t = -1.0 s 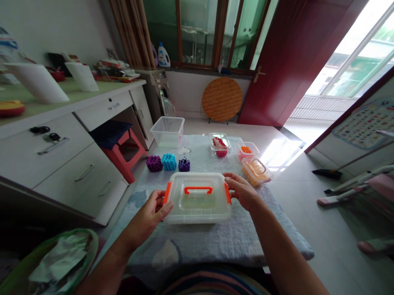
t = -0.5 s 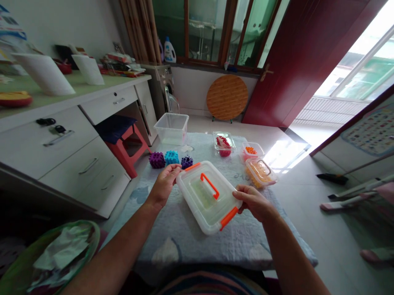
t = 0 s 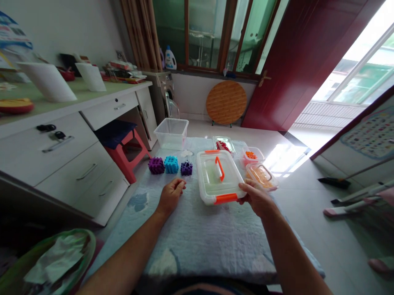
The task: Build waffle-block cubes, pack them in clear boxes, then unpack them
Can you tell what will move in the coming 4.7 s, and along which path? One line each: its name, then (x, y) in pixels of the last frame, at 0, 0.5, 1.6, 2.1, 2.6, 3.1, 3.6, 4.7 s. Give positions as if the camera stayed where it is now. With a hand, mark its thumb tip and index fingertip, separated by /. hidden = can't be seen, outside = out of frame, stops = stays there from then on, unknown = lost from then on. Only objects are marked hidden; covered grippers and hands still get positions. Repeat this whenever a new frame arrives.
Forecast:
clear lidded box with orange handle and latches: (219, 176) (205, 144) stops
left hand: (184, 182)/(185, 185) (178, 176)/(180, 181) (181, 178)/(182, 183) (181, 179)/(182, 183) (181, 179)/(182, 183) (182, 179)/(182, 183) (182, 179)/(182, 183) (176, 131)/(174, 132)
right hand: (239, 185)/(240, 191) (218, 150)/(219, 153) (214, 147)/(215, 150) (222, 152)/(223, 154) (225, 150)/(227, 151) (227, 151)/(228, 152) (213, 152)/(213, 154) (217, 182)/(214, 181)

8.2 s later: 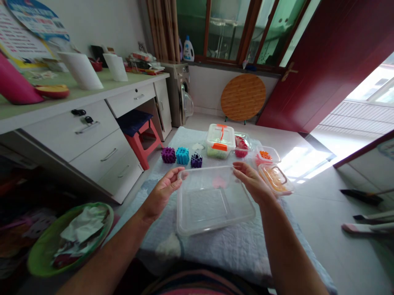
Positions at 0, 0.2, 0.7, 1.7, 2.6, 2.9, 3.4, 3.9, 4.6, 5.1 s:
large open clear plastic box: (213, 199) (212, 200) (215, 205) (225, 194) (225, 196) (222, 196) stops
dark purple waffle-block cube: (196, 161) (196, 161) (196, 161) (196, 161) (196, 161) (196, 161) (196, 161) (200, 161) (202, 156) (207, 156)
left hand: (182, 179)/(184, 169) (180, 181)/(182, 171) (187, 193)/(187, 195) (189, 177)/(190, 169) (188, 189)/(182, 197) (193, 166)/(194, 159) (192, 170)/(202, 158) (197, 167)/(201, 161) (197, 162)/(203, 156) (199, 161)/(207, 154)
right hand: (234, 170)/(233, 167) (239, 189)/(238, 182) (245, 179)/(247, 172) (243, 182)/(240, 174) (243, 174)/(243, 172) (256, 173)/(248, 173) (246, 200)/(242, 193) (242, 202)/(238, 196) (249, 197)/(248, 188) (249, 196)/(247, 189)

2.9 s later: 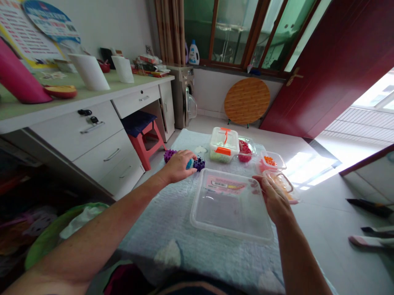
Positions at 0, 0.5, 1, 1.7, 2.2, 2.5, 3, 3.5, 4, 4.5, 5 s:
dark purple waffle-block cube: (199, 164) (199, 164) (203, 165) (207, 160) (212, 161) (232, 202) (234, 211) (234, 206) (231, 203) (229, 201) (228, 198)
left hand: (196, 170)/(197, 163) (195, 173)/(204, 162) (200, 171)/(204, 165) (200, 166)/(206, 159) (202, 166)/(211, 159) (220, 207)/(232, 199) (225, 216)/(231, 209) (234, 222)/(236, 199) (218, 224)/(215, 227) (217, 227)/(222, 228) (218, 227)/(227, 222)
right hand: (262, 180)/(252, 180) (250, 207)/(245, 200) (245, 210)/(242, 203) (253, 204)/(251, 195) stops

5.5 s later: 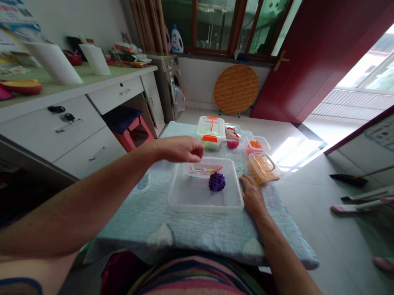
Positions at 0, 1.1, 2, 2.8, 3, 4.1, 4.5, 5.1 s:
light blue waffle block: (173, 145) (173, 145) (174, 143) (176, 145) (175, 143) (205, 196) (210, 198) (218, 200)
left hand: (197, 162)/(197, 164) (170, 153)/(176, 147) (171, 151)/(175, 143) (171, 155)/(176, 148) (171, 150)/(176, 142) (195, 202)/(203, 191) unknown

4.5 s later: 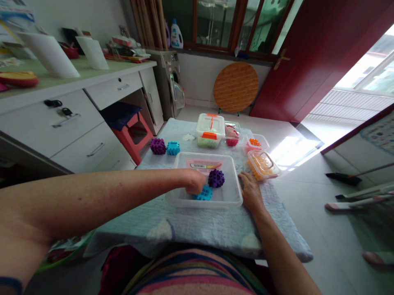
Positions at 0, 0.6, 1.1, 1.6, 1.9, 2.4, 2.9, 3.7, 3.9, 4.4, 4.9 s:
light blue waffle block: (209, 193) (217, 196) stops
light blue waffle block: (174, 147) (174, 147) (174, 147) (174, 147) (175, 145) (175, 143) (191, 143) (203, 185) (203, 186) (198, 184) (204, 182)

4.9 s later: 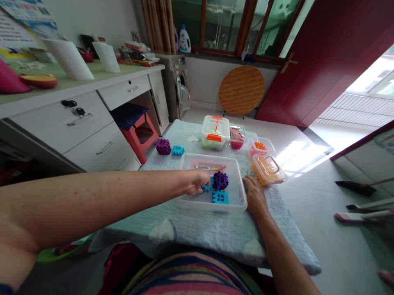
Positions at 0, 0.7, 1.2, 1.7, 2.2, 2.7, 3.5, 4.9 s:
left hand: (208, 186)/(213, 181) (204, 200)/(209, 207) (200, 197)/(203, 207) (199, 200)/(203, 207) (202, 190)/(210, 191) (203, 185)/(212, 180) unknown

